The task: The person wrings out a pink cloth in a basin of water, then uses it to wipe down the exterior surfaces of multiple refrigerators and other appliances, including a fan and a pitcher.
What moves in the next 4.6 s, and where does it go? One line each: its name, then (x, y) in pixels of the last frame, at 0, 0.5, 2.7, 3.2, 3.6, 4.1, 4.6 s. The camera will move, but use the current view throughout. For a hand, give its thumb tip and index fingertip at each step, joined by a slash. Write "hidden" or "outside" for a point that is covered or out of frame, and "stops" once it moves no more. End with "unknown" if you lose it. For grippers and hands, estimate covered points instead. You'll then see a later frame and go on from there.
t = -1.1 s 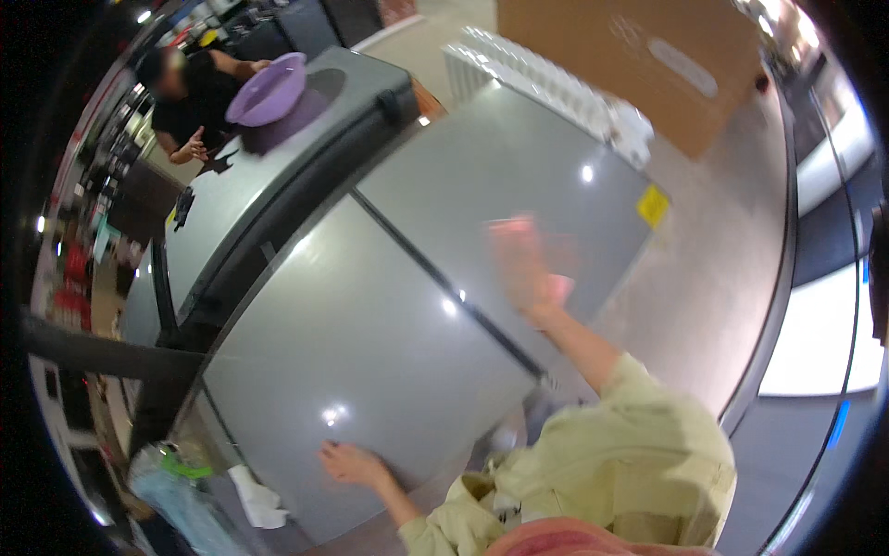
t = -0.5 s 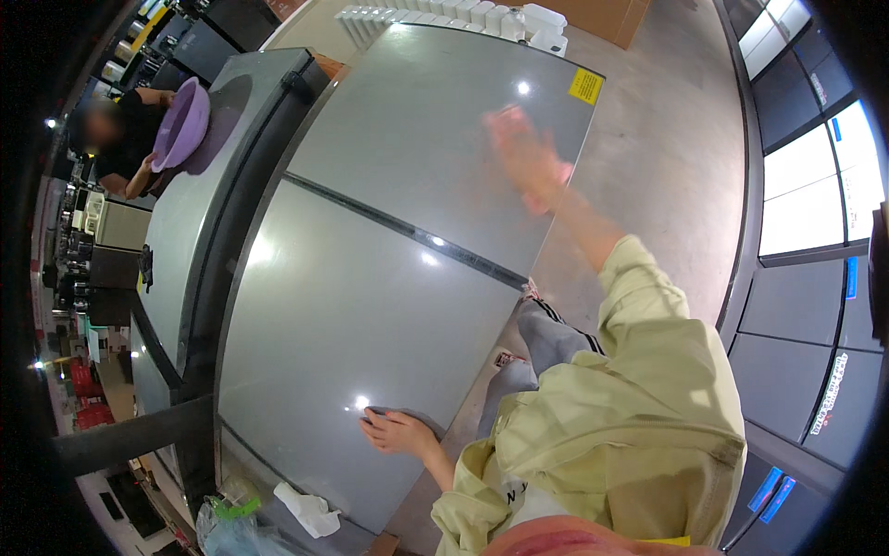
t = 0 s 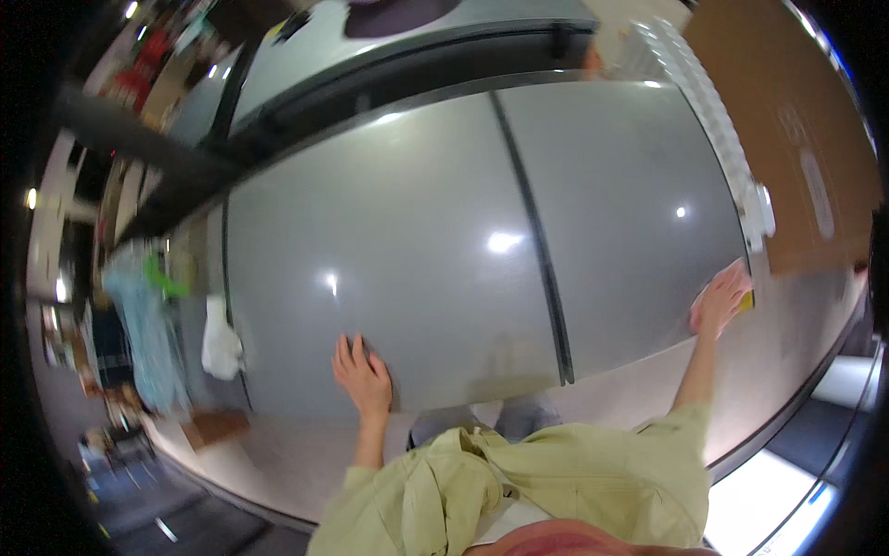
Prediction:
pink cloth: (722, 295) (351, 364) (676, 157) (631, 178) (482, 232) (371, 252) (417, 327)
left hand: (372, 356)/(357, 336) (337, 397)/(324, 388) (549, 317)/(538, 290) (559, 316)/(559, 296) (612, 324)/(608, 315) (471, 407)/(471, 400) (518, 427)/(517, 422)
right hand: (718, 275)/(734, 267) (343, 377)/(325, 363) (661, 134)/(676, 117) (617, 187)/(610, 170) (479, 249)/(458, 233) (344, 266)/(327, 247) (413, 317)/(407, 337)

